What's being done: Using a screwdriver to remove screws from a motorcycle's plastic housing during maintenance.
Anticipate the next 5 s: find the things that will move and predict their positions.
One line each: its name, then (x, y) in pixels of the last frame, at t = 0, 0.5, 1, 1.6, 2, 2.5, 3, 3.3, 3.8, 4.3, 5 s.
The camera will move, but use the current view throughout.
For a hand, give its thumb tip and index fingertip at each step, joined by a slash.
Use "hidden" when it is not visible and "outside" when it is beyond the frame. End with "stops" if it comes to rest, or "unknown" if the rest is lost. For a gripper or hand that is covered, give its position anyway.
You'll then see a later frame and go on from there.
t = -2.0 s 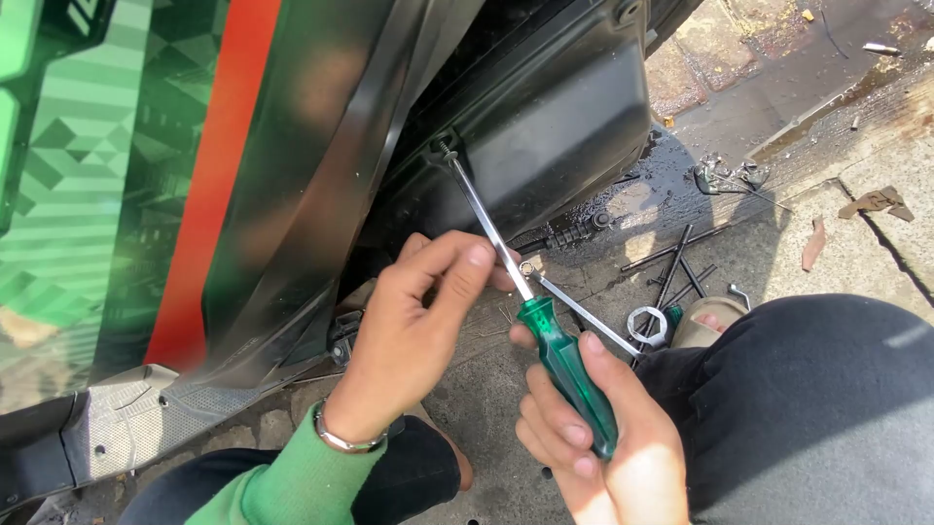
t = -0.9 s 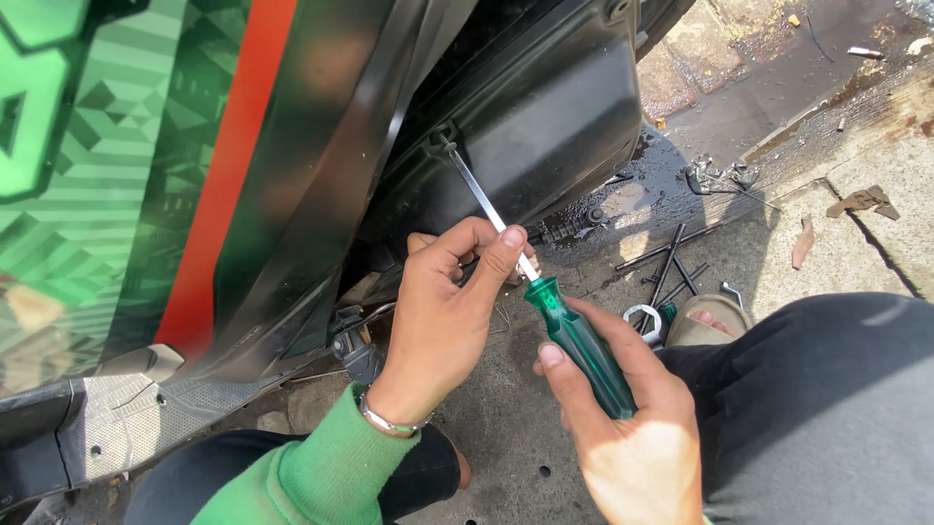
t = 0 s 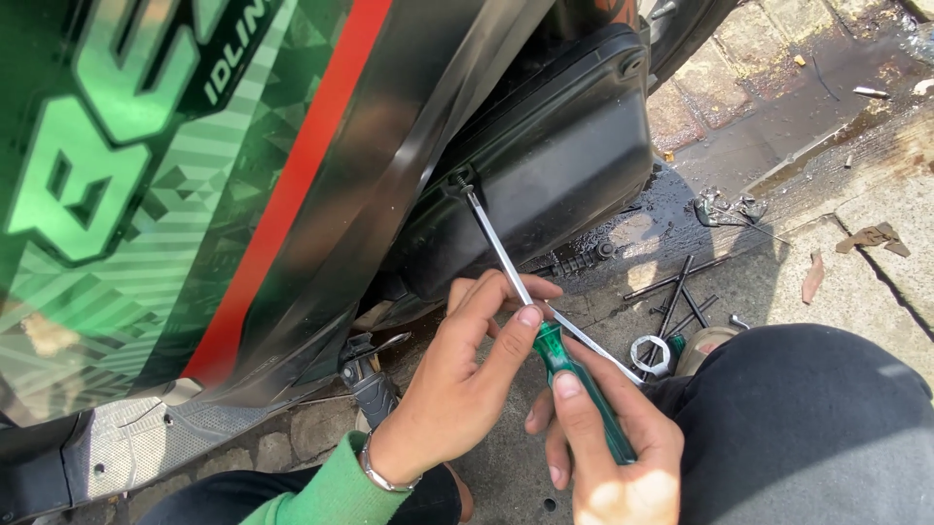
green-handled screwdriver: (546, 335) (544, 337) (561, 337) (555, 336) (556, 332) (562, 330) (563, 328) (562, 325) stops
left hand: (533, 320)/(558, 294) (529, 325)/(560, 313) (543, 347)/(578, 308) (558, 358)/(577, 339) (566, 353)/(579, 339) (574, 355)/(572, 341) (577, 349)/(582, 330) (583, 341)/(584, 328) (570, 342)/(575, 330) (563, 337)/(573, 329) (560, 342)/(571, 328)
right hand: (569, 388)/(555, 343) (549, 386)/(549, 337) (622, 372)/(569, 342) (591, 401)/(572, 347) (565, 416)/(587, 354) (593, 389)/(576, 345) (604, 385)/(571, 342) (624, 374)/(581, 392) (559, 422)/(584, 342) (582, 391)/(563, 355) (561, 398)/(568, 359)

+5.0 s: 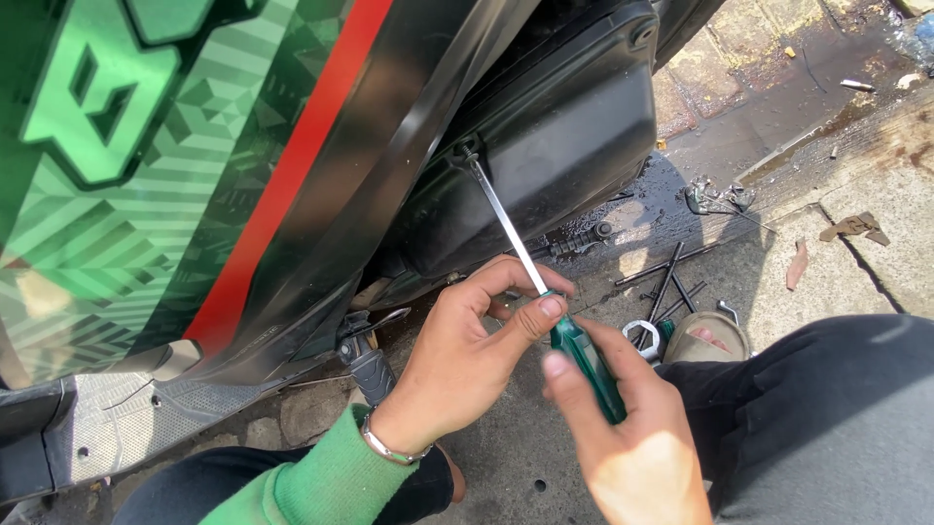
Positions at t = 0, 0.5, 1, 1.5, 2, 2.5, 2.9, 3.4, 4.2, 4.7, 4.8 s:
left hand: (557, 312)/(568, 299) (555, 316)/(561, 300) (558, 322)/(570, 306) (554, 317)/(560, 326) (556, 307)/(541, 327) (548, 326)/(561, 321) (553, 318)/(566, 317) (536, 308)/(544, 292) (534, 257)/(531, 239) (528, 272)/(548, 229) (531, 269)/(548, 232)
right hand: (556, 371)/(562, 335) (551, 366)/(553, 337) (574, 343)/(539, 349) (577, 339)/(536, 359) (561, 379)/(565, 323) (602, 353)/(565, 300) (617, 336)/(613, 394) (613, 342)/(557, 317) (590, 393)/(552, 298) (600, 371)/(556, 298) (603, 363)/(557, 297)

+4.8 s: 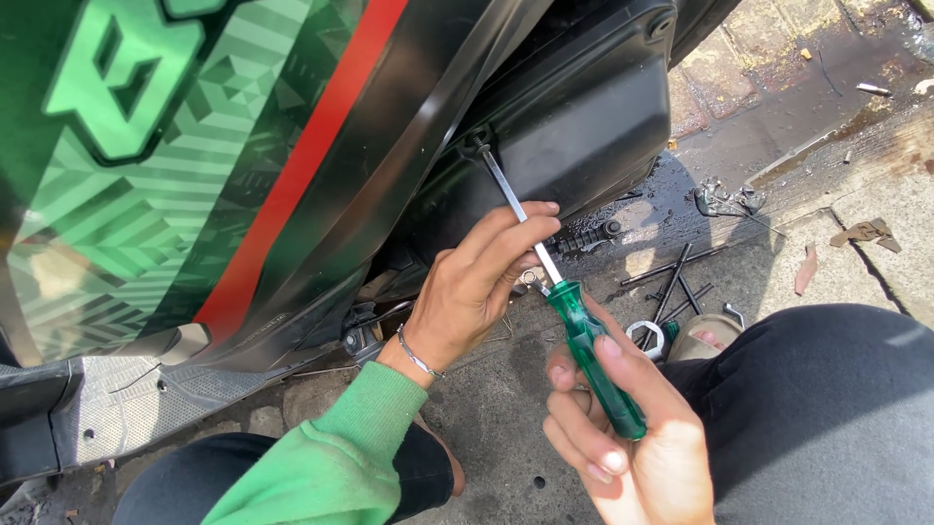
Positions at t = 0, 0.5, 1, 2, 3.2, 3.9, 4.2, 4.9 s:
left hand: (536, 260)/(553, 222) (518, 249)/(542, 216) (547, 260)/(552, 201) (542, 248)/(556, 191) (553, 265)/(527, 158) (529, 261)/(558, 226) (535, 259)/(568, 218) (552, 255)/(564, 192)
right hand: (605, 351)/(560, 287) (566, 378)/(588, 320) (635, 339)/(571, 317) (592, 353)/(558, 323) (592, 353)/(552, 336) (616, 343)/(587, 287) (584, 368)/(599, 305) (610, 330)/(547, 305)

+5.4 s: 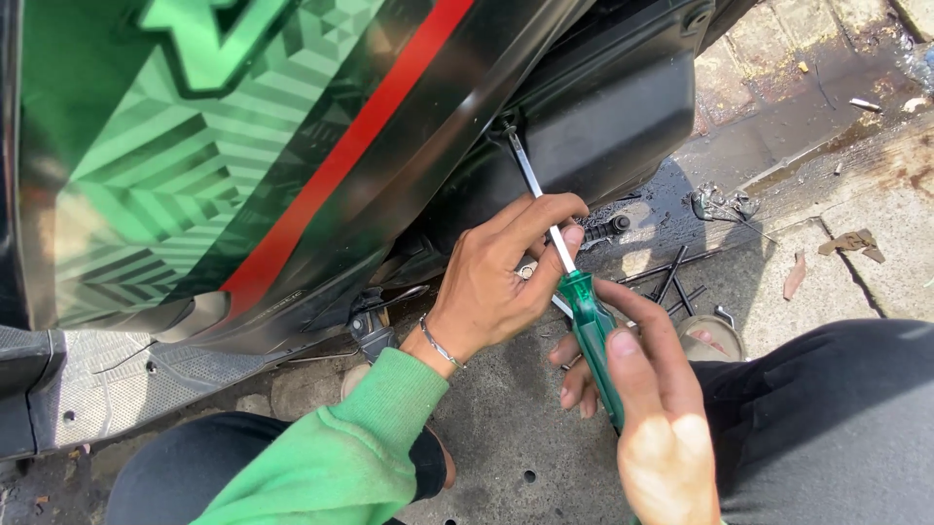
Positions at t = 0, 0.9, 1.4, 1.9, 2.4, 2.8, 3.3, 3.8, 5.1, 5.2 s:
green-handled screwdriver: (575, 286) (579, 284) (577, 282) (574, 277) (586, 273) (584, 272) (583, 271) (582, 268) (579, 272) (573, 274)
left hand: (571, 239)/(581, 218) (576, 247)/(585, 188) (572, 241)/(580, 188) (562, 235)/(574, 175) (553, 249)/(579, 168) (550, 246)/(592, 193) (550, 247)/(589, 184) (550, 251)/(594, 178) (545, 235)/(565, 193) (543, 242)/(571, 190)
right hand: (623, 336)/(591, 293) (637, 327)/(570, 313) (634, 321)/(574, 294) (590, 356)/(597, 301) (642, 323)/(570, 303) (651, 312)/(620, 328) (599, 345)/(625, 309) (634, 317)/(594, 329) (581, 352)/(606, 291) (573, 353)/(597, 292)

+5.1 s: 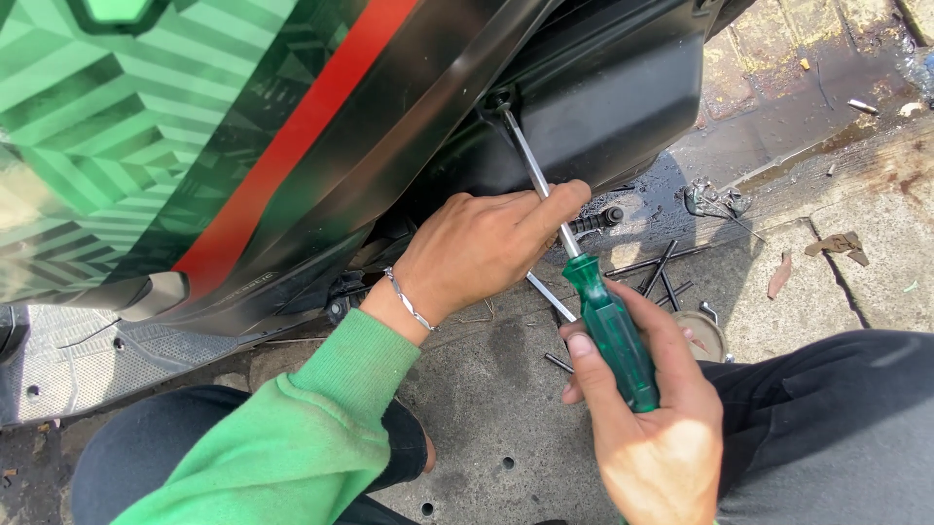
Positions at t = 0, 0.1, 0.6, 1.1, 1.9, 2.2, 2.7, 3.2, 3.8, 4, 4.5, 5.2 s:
green-handled screwdriver: (581, 271) (575, 273) (584, 273) (589, 269) (589, 270) (624, 233) (646, 204) (665, 188) (680, 197) (677, 189) (668, 191) (677, 212)
left hand: (548, 231)/(573, 188) (546, 238)/(579, 186) (547, 238)/(596, 173) (524, 207)/(495, 137) (536, 213)/(455, 106) (531, 190)/(465, 96) (528, 182)/(489, 100) (536, 181)/(497, 99) (538, 170)/(510, 91) (540, 172)/(516, 94) (543, 171)/(518, 92) (547, 182)/(513, 99)
right hand: (578, 354)/(608, 293) (570, 354)/(598, 294) (593, 345)/(591, 293) (593, 339)/(596, 287) (595, 340)/(593, 288) (653, 298)/(643, 256) (690, 257)/(672, 229) (718, 241)/(710, 202) (730, 248)/(712, 222) (724, 243)/(711, 210) (715, 246)/(702, 214) (713, 264)/(691, 228)

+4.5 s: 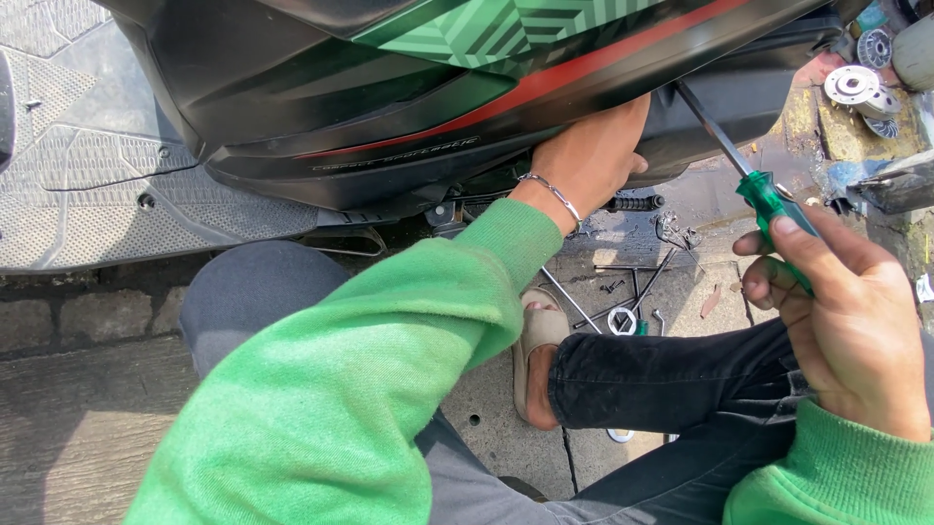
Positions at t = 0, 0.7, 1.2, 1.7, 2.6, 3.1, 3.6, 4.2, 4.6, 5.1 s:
green-handled screwdriver: (756, 188) (750, 208) (706, 214) (715, 225) (704, 245) (717, 231) (703, 237) (710, 238) stops
left hand: (638, 159)/(645, 90) (643, 166)/(644, 93) (632, 185)/(629, 73) (661, 181)/(675, 63) (717, 178)/(709, 197) (721, 165)/(714, 176) (723, 166)/(709, 181) (731, 158)/(721, 179) (737, 156)/(730, 178) (729, 162)/(721, 182)
right hand: (788, 230)/(771, 212) (774, 247)/(753, 224) (718, 256)/(702, 243) (720, 266)/(708, 250) (701, 303)/(686, 271) (720, 286)/(720, 228) (679, 307)/(700, 257) (678, 317)/(697, 265) (678, 320)/(697, 265) (696, 319)/(683, 269)

